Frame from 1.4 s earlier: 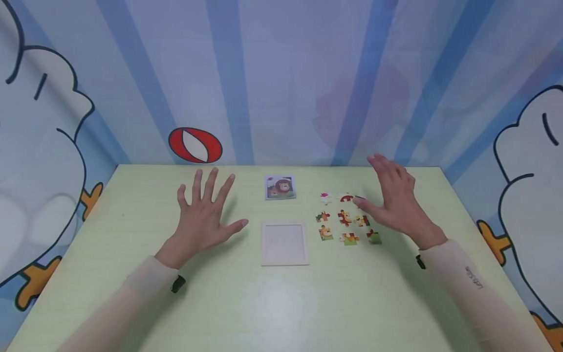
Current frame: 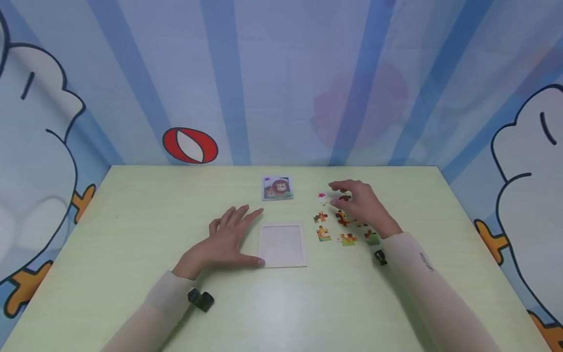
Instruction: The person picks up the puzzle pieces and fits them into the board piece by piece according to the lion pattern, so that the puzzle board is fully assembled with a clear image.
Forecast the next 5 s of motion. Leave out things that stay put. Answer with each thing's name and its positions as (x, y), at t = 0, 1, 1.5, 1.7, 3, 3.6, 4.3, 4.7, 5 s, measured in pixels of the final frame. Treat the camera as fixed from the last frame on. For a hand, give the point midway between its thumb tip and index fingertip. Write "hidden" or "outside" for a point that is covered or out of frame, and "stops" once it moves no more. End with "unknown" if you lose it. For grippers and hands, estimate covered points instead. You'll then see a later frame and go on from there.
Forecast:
white puzzle piece with pink mark: (323, 198) (323, 198) (323, 197) (323, 196) (325, 188) (315, 190) (306, 198) (299, 204) (294, 208)
right hand: (326, 192) (320, 193) (319, 194) (318, 195) (322, 185) (311, 186) (303, 193) (299, 198) (294, 203)

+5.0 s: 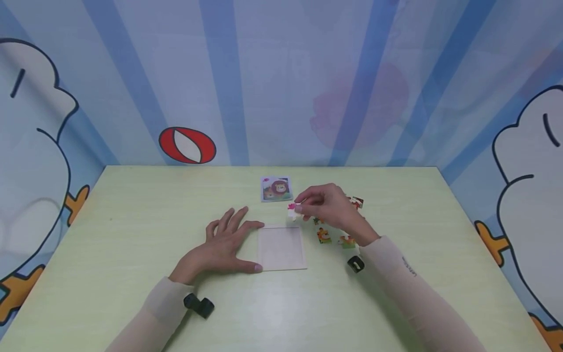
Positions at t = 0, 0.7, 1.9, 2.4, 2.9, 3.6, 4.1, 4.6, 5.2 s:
white puzzle piece with pink mark: (294, 210) (281, 226) (268, 234) stops
right hand: (294, 205) (280, 217) (269, 226) (269, 226) (269, 225) (272, 219) (300, 205) (322, 202) (338, 196)

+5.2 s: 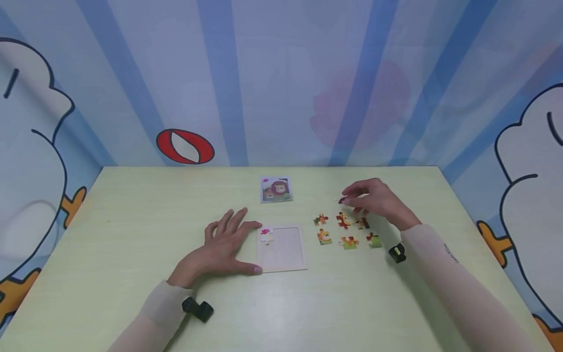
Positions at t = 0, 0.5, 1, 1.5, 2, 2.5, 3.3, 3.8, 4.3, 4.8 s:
white puzzle piece with red mane arc: (343, 199) (343, 199) (345, 199) (344, 198) (342, 197) (336, 198) (313, 209) (303, 215) (292, 221) (284, 227)
right hand: (338, 197) (342, 195) (339, 197) (339, 197) (339, 197) (335, 194) (314, 205) (305, 209) (295, 215) (288, 220)

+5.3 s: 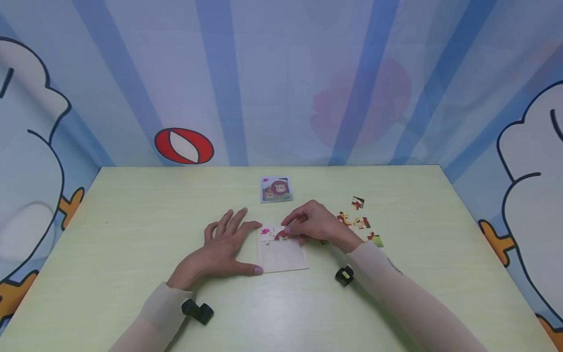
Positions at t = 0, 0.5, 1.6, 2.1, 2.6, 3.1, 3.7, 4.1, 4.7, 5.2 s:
right hand: (283, 225) (281, 225) (281, 224) (281, 223) (279, 221) (294, 213) (325, 199) (340, 196) (349, 198) (350, 200)

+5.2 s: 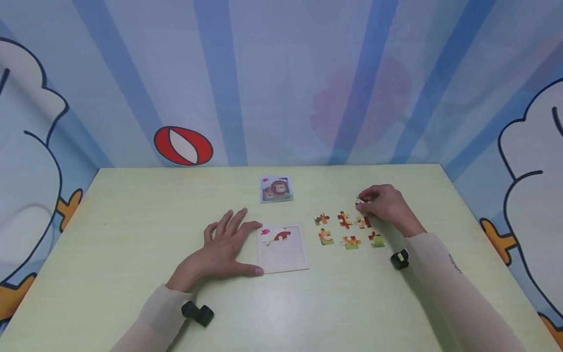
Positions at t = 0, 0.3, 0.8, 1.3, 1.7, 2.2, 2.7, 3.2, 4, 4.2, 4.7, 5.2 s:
puzzle piece with dark brown corner: (361, 202) (361, 201) (355, 200) (341, 206) (330, 214) (316, 219) (304, 229) (298, 233) stops
right hand: (351, 199) (351, 199) (345, 196) (335, 200) (329, 206) (315, 212) (304, 221) (297, 224) (291, 225) (291, 225) (290, 227) (302, 216)

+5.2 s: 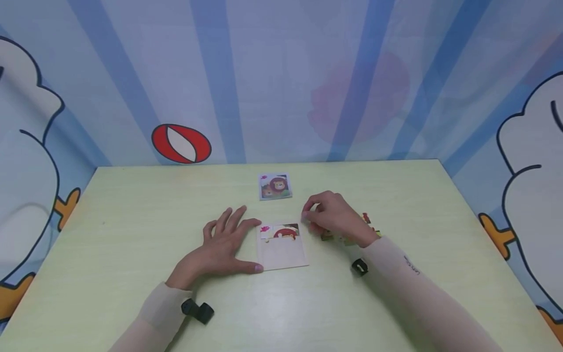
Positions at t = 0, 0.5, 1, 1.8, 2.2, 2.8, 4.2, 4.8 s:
orange and green puzzle piece: (321, 216) (321, 216) (321, 216) (321, 216) (320, 214) (318, 215) (281, 237) (271, 244)
right hand: (301, 213) (323, 208) (327, 207) (319, 210) (318, 212) (317, 210) (284, 227) (273, 234)

